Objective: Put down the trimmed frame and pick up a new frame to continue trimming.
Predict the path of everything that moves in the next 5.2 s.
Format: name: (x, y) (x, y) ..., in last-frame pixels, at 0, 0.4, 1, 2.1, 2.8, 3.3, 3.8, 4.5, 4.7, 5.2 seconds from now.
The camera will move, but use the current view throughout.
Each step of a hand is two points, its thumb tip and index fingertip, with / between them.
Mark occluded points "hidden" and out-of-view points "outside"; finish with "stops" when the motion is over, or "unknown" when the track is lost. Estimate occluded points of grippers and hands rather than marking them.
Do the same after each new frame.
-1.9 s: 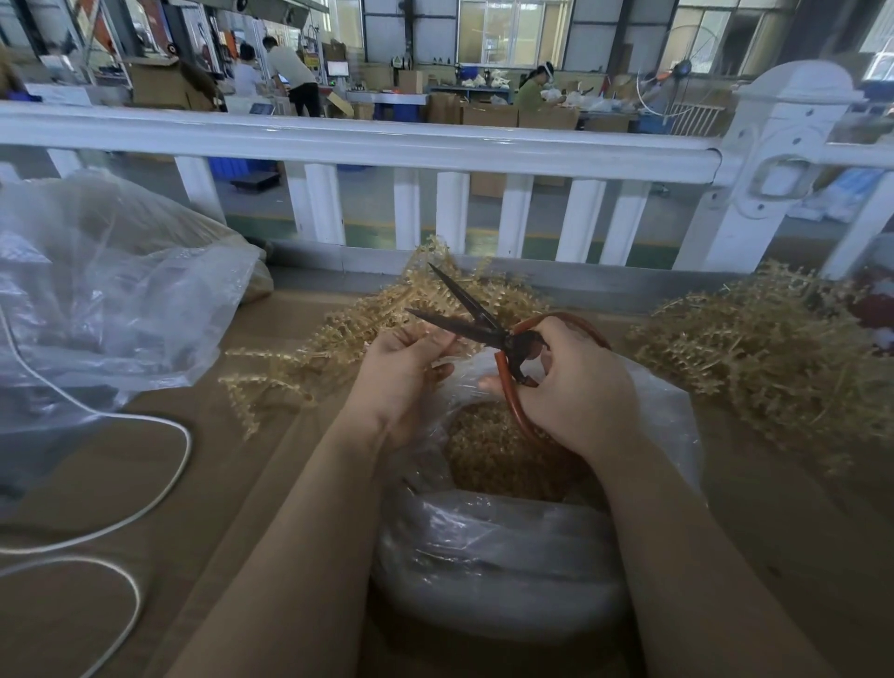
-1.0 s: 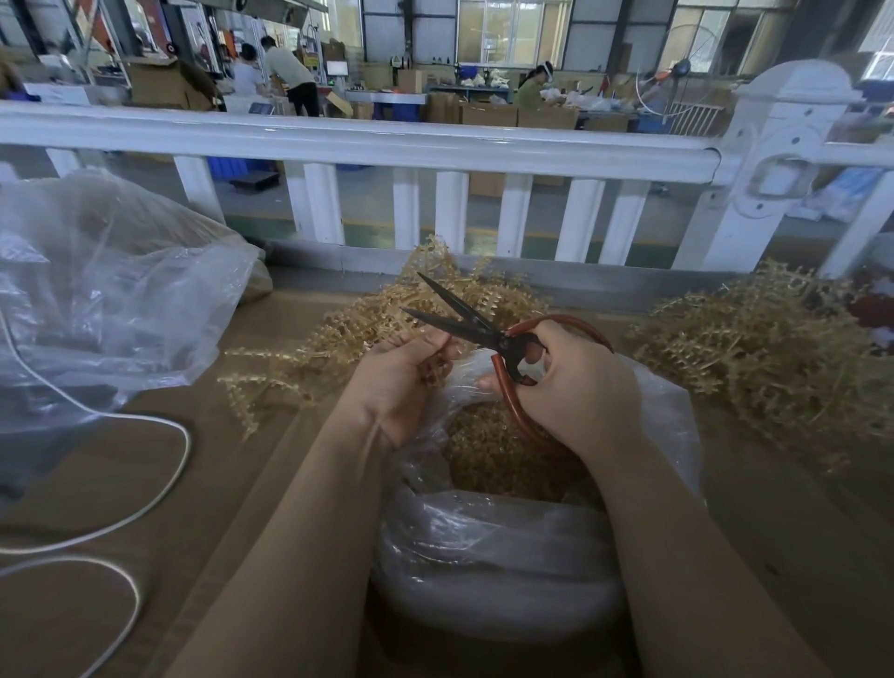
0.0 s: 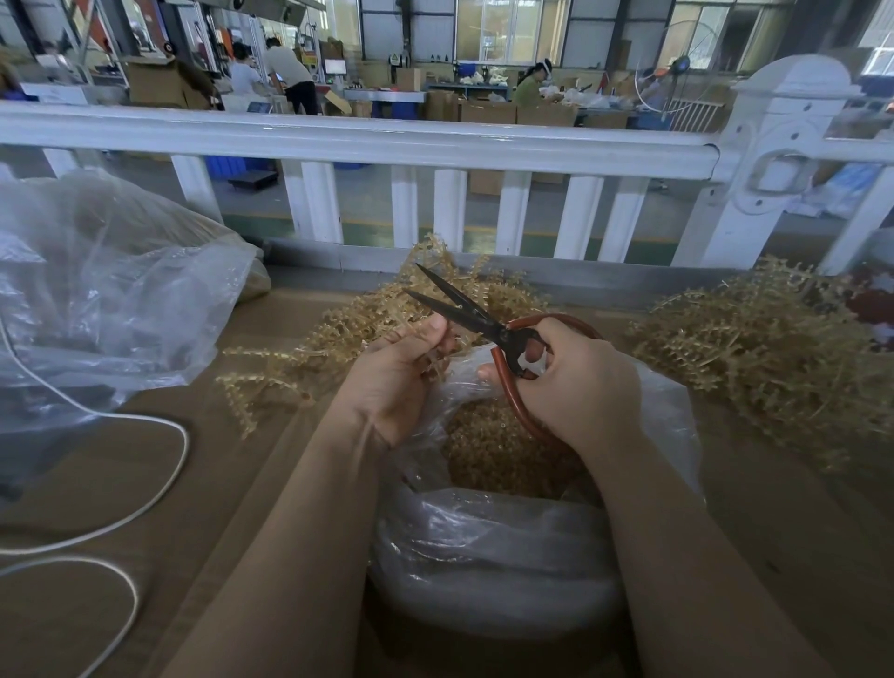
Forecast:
red-handled scissors: (504, 337) (507, 336) (510, 324) (505, 339) (502, 341) (503, 341) (505, 341) (504, 339) (504, 338) (519, 327)
golden plastic sprig frame: (436, 337) (436, 325) (458, 318) (432, 316) (435, 316) (436, 313) (433, 320) (436, 319) (437, 319) (446, 316)
left hand: (447, 325)/(452, 324) (450, 319)/(452, 320) (469, 334)/(480, 327) (451, 319)/(450, 326) (448, 333)/(446, 334) (459, 335)/(458, 333) (446, 317)/(449, 331) (454, 321)/(460, 311) (455, 320)/(460, 308) (445, 321)/(445, 319)
right hand: (479, 362)/(517, 343) (481, 360)/(519, 341) (481, 350)/(499, 360) (469, 372)/(505, 341) (478, 367)/(509, 344) (473, 364)/(511, 339) (480, 363)/(509, 343) (475, 365)/(505, 340) (476, 371)/(503, 341) (486, 350)/(504, 351)

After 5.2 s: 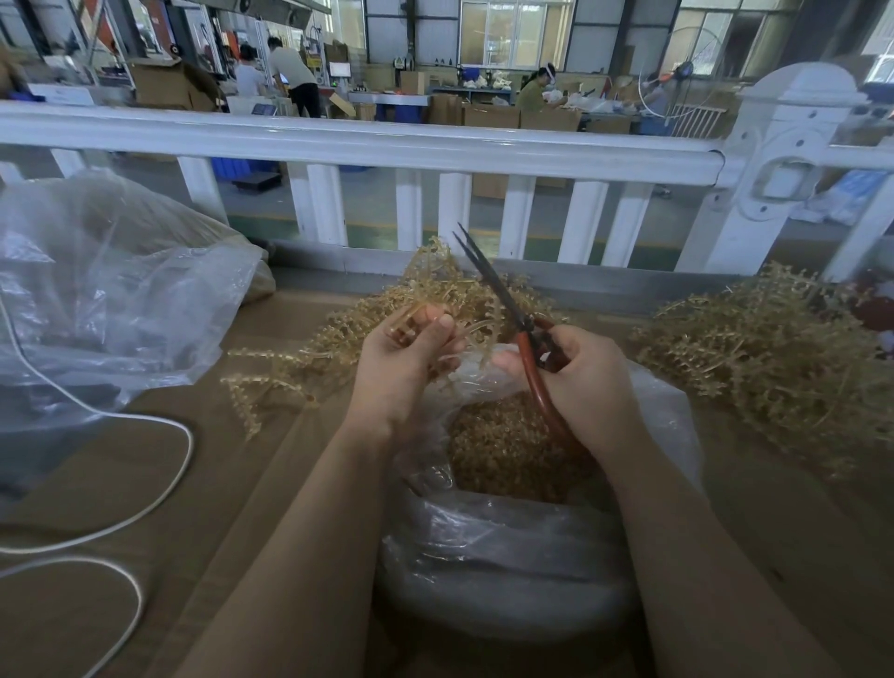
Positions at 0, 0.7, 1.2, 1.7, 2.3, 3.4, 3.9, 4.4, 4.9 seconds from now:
red-handled scissors: (527, 330) (540, 319) (563, 306) (575, 302) (526, 332) (512, 345) stops
golden plastic sprig frame: (453, 319) (479, 329) (496, 329) (497, 334) (445, 313) stops
left hand: (452, 324)/(452, 322) (435, 309)/(466, 320) (455, 309)/(469, 321) (517, 385)/(526, 378) (462, 328)/(469, 326) (460, 330)/(466, 325) (455, 334)/(461, 344) stops
right hand: (494, 353)/(511, 354) (509, 351)/(515, 357) (527, 338)/(527, 350) (535, 329)/(538, 338) (489, 362)/(517, 341) (486, 372)/(522, 350) stops

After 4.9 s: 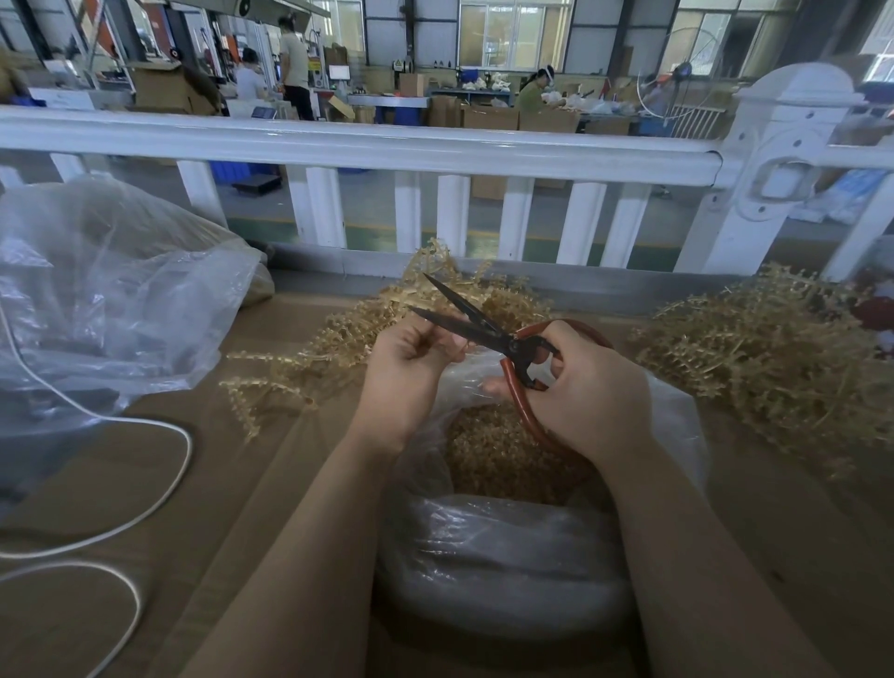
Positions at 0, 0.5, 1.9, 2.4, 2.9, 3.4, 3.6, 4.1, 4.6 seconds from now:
red-handled scissors: (513, 347) (513, 347) (518, 329) (517, 331) (511, 340) stops
golden plastic sprig frame: (447, 316) (451, 313) (476, 333) (473, 314) (464, 299) (449, 306) (449, 307) (453, 311) (453, 317)
left hand: (449, 341)/(460, 341) (452, 335)/(456, 344) (502, 359)/(510, 360) (482, 332)/(482, 348) (460, 325)/(459, 337) (454, 334)/(462, 347) (458, 329)/(465, 347) (457, 326)/(451, 342) (455, 332)/(456, 338)
right hand: (484, 375)/(521, 347) (486, 378)/(524, 352) (487, 357)/(497, 360) (494, 361)/(504, 359) (479, 374)/(513, 343) (479, 372)/(523, 350) (481, 369)/(522, 347) stops

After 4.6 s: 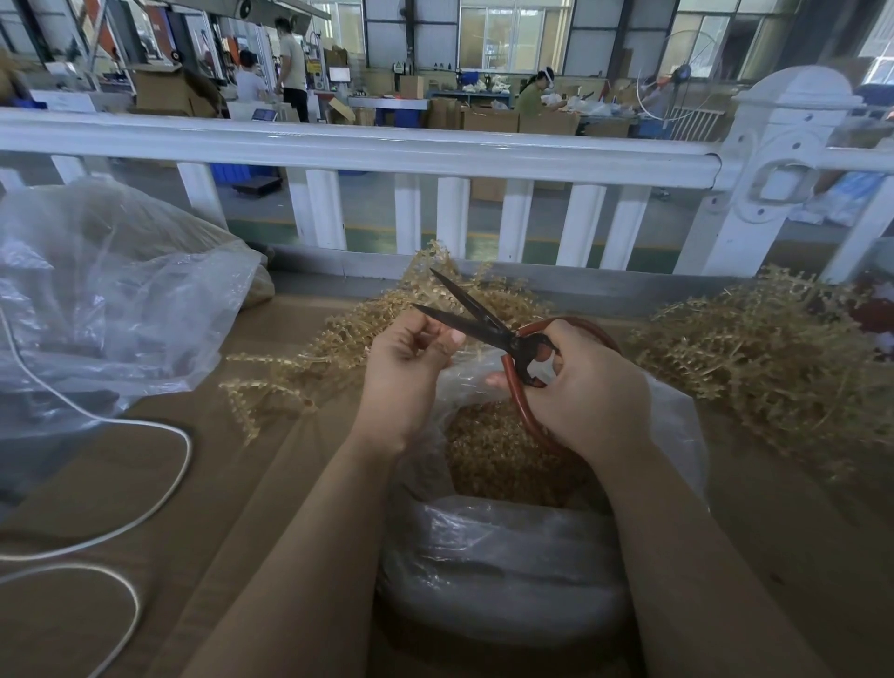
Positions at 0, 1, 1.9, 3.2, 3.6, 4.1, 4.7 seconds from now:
golden plastic sprig frame: (453, 319) (454, 316) (477, 329) (464, 324) (457, 329) stops
left hand: (454, 334)/(456, 339) (463, 340)/(462, 352) (471, 345)/(472, 355) (467, 334)/(472, 334) (457, 337)/(467, 337) (463, 335)/(469, 341) (436, 320)/(446, 314)
right hand: (485, 370)/(527, 348) (482, 373)/(520, 345) (497, 361)/(506, 368) (481, 369)/(509, 352) stops

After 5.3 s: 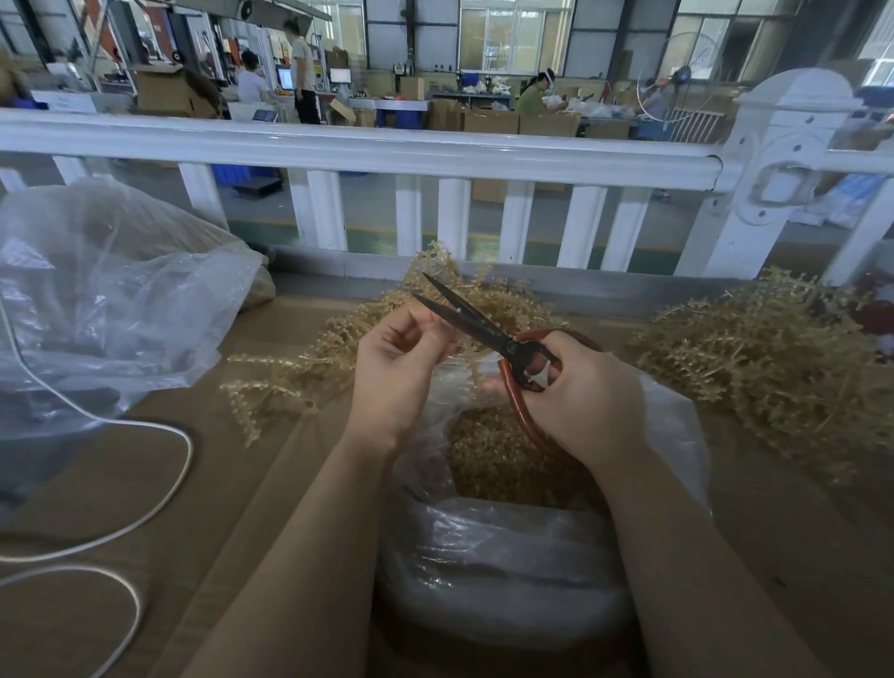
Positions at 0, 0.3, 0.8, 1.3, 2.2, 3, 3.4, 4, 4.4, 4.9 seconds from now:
red-handled scissors: (511, 350) (511, 349) (511, 350) (539, 320) (541, 324) (534, 319) (532, 319) (534, 319) (507, 351) (509, 352)
golden plastic sprig frame: (455, 333) (456, 334) (458, 333) (477, 324) (488, 355) (472, 321) (475, 324) (435, 307) (418, 299) (423, 300)
left hand: (450, 324)/(454, 333) (449, 324)/(454, 328) (443, 322)/(452, 326) (446, 322)/(447, 319) (473, 320)/(484, 358) (485, 346)/(489, 344) (501, 367)/(510, 357) (470, 342)/(465, 325) (457, 335)/(453, 324) (456, 334)/(459, 321)
right hand: (482, 374)/(515, 350) (486, 371)/(516, 354) (485, 373)/(515, 355) (501, 350)/(522, 350) (510, 375)/(517, 375) (497, 355)/(503, 360) (498, 359)/(505, 356) (493, 348)/(519, 346) (475, 389)/(502, 357) (479, 382)/(510, 350)

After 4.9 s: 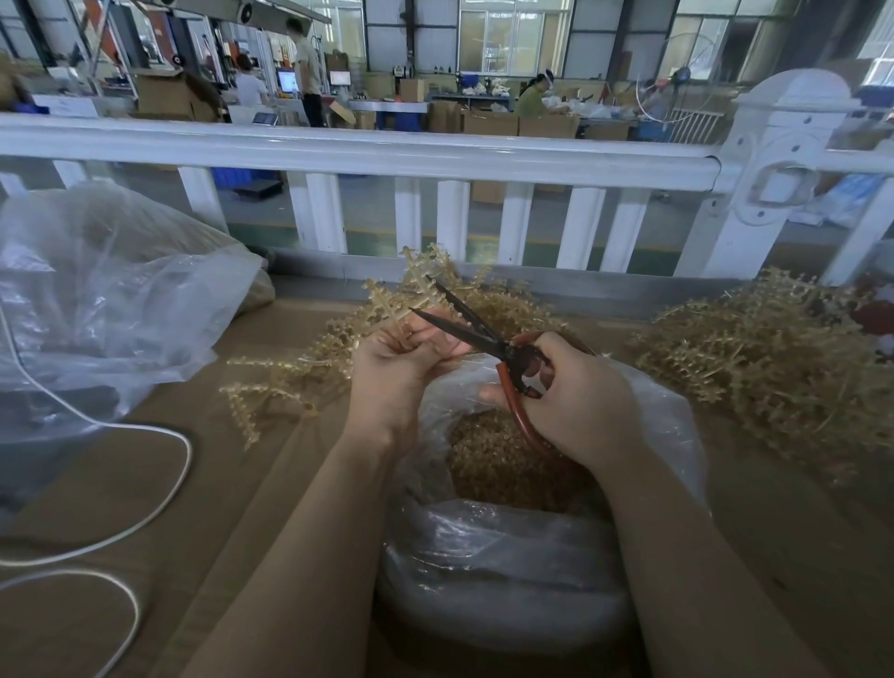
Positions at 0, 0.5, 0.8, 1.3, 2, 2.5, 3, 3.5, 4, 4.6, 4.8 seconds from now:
red-handled scissors: (508, 354) (508, 355) (510, 354) (508, 353) (509, 354) (509, 351) (509, 351) (509, 350) (508, 353) (517, 336) (518, 334)
golden plastic sprig frame: (422, 302) (420, 302) (421, 302) (422, 300) (424, 304) (428, 303) (431, 305) (431, 306) (422, 306) (448, 325) (455, 325)
left hand: (455, 336)/(458, 324) (458, 339)/(461, 329) (455, 338)/(461, 327) (457, 340)/(457, 326) (459, 343)/(461, 335) (465, 341)/(463, 340) (457, 328)/(464, 327) (467, 331)/(478, 338) (451, 327)/(464, 329) (492, 361)/(499, 358) (492, 362)/(497, 357)
right hand: (479, 384)/(510, 352) (482, 382)/(515, 355) (482, 381)/(515, 352) (480, 383)/(513, 352) (479, 383)/(511, 354) (482, 380)/(510, 349) (479, 381)/(509, 347) (478, 381)/(505, 348) (477, 386)/(504, 349) (493, 367)/(501, 369) (494, 367)/(496, 366)

